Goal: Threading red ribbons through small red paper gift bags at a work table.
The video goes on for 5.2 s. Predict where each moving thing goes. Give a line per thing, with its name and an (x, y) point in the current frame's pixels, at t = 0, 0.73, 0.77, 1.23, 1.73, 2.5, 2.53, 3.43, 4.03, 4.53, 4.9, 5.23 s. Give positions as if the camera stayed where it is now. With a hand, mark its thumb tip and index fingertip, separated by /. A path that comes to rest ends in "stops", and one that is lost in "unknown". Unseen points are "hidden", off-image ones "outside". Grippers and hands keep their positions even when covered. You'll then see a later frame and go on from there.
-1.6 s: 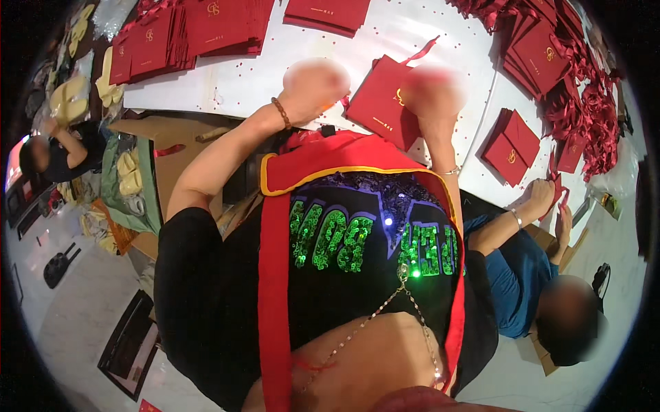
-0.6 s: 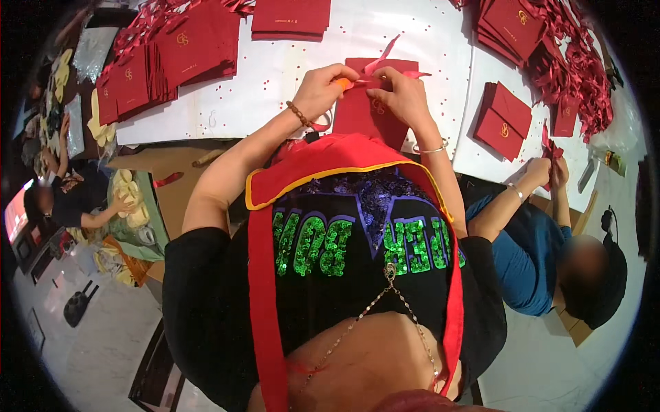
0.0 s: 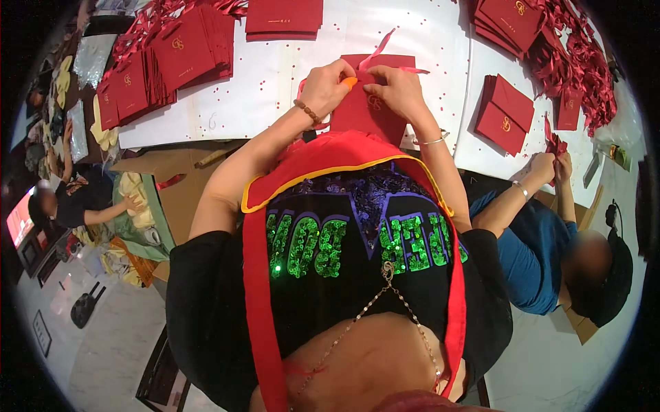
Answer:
red paper gift bag with gold logo: (368, 109) (368, 110) (368, 110) (363, 108) (359, 108) (359, 102) (359, 102) (351, 105) stops
red satin ribbon: (304, 91) (304, 87) (304, 87) (313, 113) (304, 116) (311, 111) (311, 111) (369, 68) (345, 56) stops
left hand: (353, 79)/(352, 75) (357, 83)/(358, 76) (358, 83)/(359, 76) (352, 66)/(342, 67) (342, 73)/(334, 77) (324, 55)/(313, 57) (320, 66)/(308, 68) (348, 59)/(347, 56) (362, 86)/(363, 80) (364, 86)/(369, 70) (362, 88)/(370, 77) (363, 88)/(368, 76)
right hand: (366, 86)/(368, 71) (366, 86)/(367, 72) (365, 87)/(367, 72) (361, 92)/(365, 79) (358, 93)/(358, 80) (365, 85)/(369, 72) (366, 84)/(371, 71) (379, 89)/(384, 78) stops

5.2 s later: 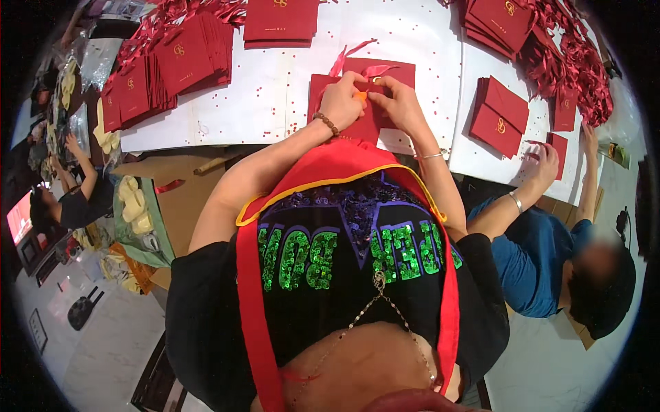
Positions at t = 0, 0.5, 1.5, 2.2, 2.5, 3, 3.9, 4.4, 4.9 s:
red paper gift bag with gold logo: (346, 111) (343, 111) (334, 111) (336, 113) (333, 111) (344, 92) (283, 11) (278, 17) (278, 17)
red satin ribbon: (338, 63) (336, 65) (323, 114) (327, 117) (330, 108) (362, 59) outside stops
left hand: (356, 95)/(362, 83) (360, 93)/(359, 86) (337, 45)/(325, 50) (362, 69)/(361, 63) (368, 60)/(362, 57) (339, 61)/(338, 43) (258, 7)/outside outside unknown
right hand: (372, 94)/(374, 85) (371, 98)/(372, 87) (365, 101)/(368, 92) (363, 100)/(366, 90) (355, 108)/(367, 74) (379, 78)/(390, 66) (386, 72)/(395, 59) (357, 91)/(376, 63) (358, 95)/(376, 67)

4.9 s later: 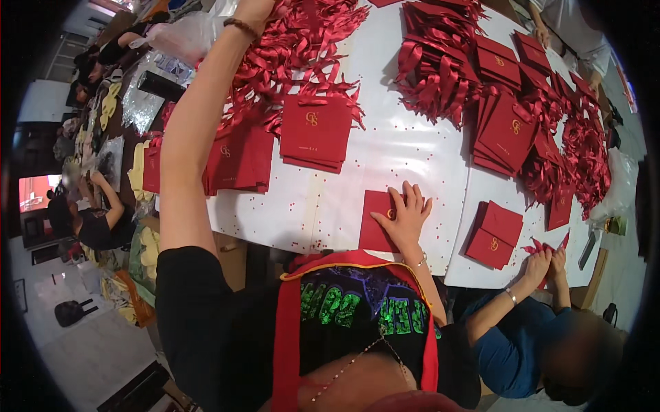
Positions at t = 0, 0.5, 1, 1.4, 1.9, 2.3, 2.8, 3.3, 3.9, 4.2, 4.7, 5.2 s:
red paper gift bag with gold logo: (388, 220) (388, 220) (374, 236) (377, 237) (377, 234) (377, 236) (376, 237) (376, 239) (376, 240) (373, 240) (373, 237) (387, 225)
red satin ribbon: hidden (287, 175) (322, 243) (373, 204) (313, 256) (316, 249) (377, 205) (361, 218) (342, 235) (342, 235) (352, 223) (353, 217)
left hand: outside (204, 173)/(217, 125) (358, 211)/(362, 207) (363, 213)/(367, 202) (366, 208)/(362, 205) (365, 207)/(358, 205) (368, 208)/(368, 203) (371, 209)/(371, 206) (374, 203)/(372, 199) (367, 205)/(363, 203) (378, 175)/(378, 173) (331, 243)/(340, 213)
right hand: (375, 215)/(392, 190) (384, 203)/(397, 180) (376, 217)/(388, 204) (380, 210)/(383, 205) (378, 211)/(380, 203) (377, 212)/(380, 201) (378, 213)/(379, 201) (378, 212)/(378, 201) (376, 216)/(379, 207) (371, 222)/(375, 215) (371, 221)/(375, 213) (391, 199)/(393, 186)

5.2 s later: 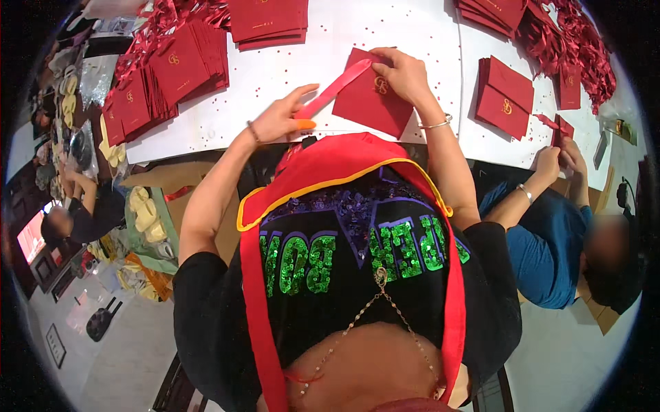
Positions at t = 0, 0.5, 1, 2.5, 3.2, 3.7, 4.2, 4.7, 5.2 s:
red paper gift bag with gold logo: (375, 94) (358, 100) (359, 99) (359, 105) (359, 110) (350, 105) (348, 107) (348, 107) (343, 110)
red satin ribbon: (332, 92) (312, 103) (320, 92) (356, 59) (353, 56) (351, 111) (331, 113) (337, 111) (340, 107)
left hand: (311, 126)/(316, 91) (260, 81)/(257, 77) (286, 66)/(285, 66) (371, 84)/(373, 77) (369, 85)/(366, 73) (365, 76)/(362, 83) (365, 56)/(362, 59) (382, 53)/(372, 65) (370, 44)/(374, 40)
right hand: (374, 63)/(373, 51) (353, 73)/(351, 62) (381, 85)/(387, 70) (380, 89)/(385, 82) (380, 92)/(380, 79) (375, 93)/(374, 80) (372, 93)/(373, 81) (372, 92)/(375, 78) (369, 100)/(372, 83)

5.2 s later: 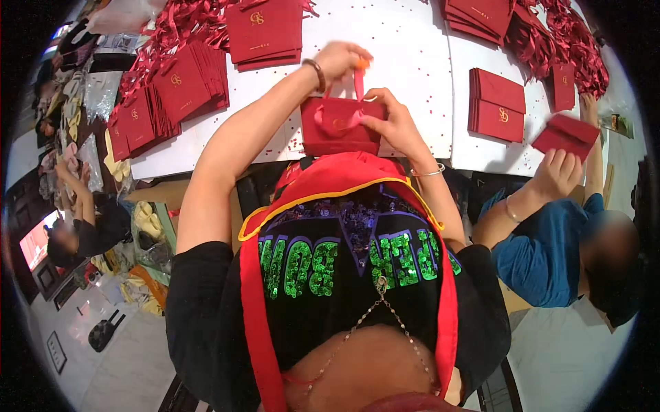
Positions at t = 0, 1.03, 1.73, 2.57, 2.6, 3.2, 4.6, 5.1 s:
red paper gift bag with gold logo: (340, 127) (353, 98) (350, 96) (350, 96) (350, 96) (350, 96) (343, 119) (344, 122)
red satin ribbon: (338, 124) (368, 42) (370, 41) (370, 41) (370, 41) (370, 41) (374, 63) (370, 64)
red satin ribbon: hidden hidden hidden (241, 3) (258, 17) (312, 64) (307, 58) (308, 59)
left hand: (365, 62)/(369, 58) (327, 42)/(326, 44) outside (246, 10)/outside (265, 20)/outside (306, 85)/(290, 62) (318, 89)/(319, 86) (318, 93)/(318, 93)
right hand: (365, 116)/(367, 100) (362, 89)/(364, 82) (359, 90)/(361, 79) (335, 88)/(339, 53) (325, 89)/(330, 44) (311, 112)/(307, 120) (337, 96)/(343, 82) (337, 98)/(337, 85)

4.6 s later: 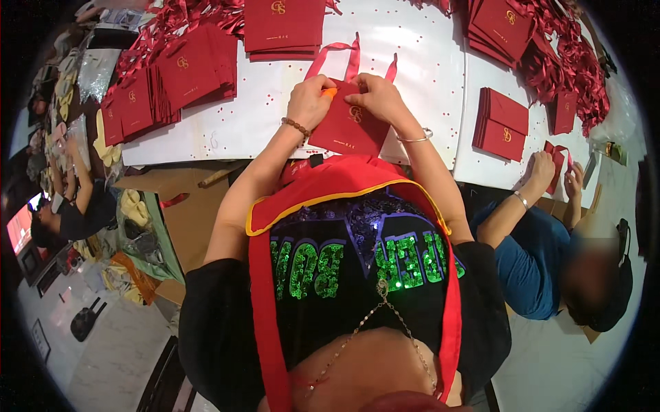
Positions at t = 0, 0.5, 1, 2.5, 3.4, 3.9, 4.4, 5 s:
red satin ribbon: (391, 70) (386, 71) (381, 74) (379, 70) (378, 68) (379, 70) (370, 71) (373, 71)
red satin ribbon: (322, 57) (323, 57) (320, 61) (322, 58) (321, 59) (320, 62) (316, 104) (307, 96)
left hand: (331, 90)/(331, 86) (330, 94)/(329, 93) (332, 93)/(329, 94) (330, 94)/(331, 92) (328, 98)/(330, 79) (333, 95)/(336, 76) (330, 91)/(325, 90) (336, 37)/(337, 30)
right hand: (348, 99)/(355, 84) (348, 101)/(348, 86) (339, 100)/(341, 90) (345, 102)/(342, 90) (341, 102)/(343, 91) (344, 102)/(344, 89) (342, 108)/(343, 99) (344, 104)/(346, 97)

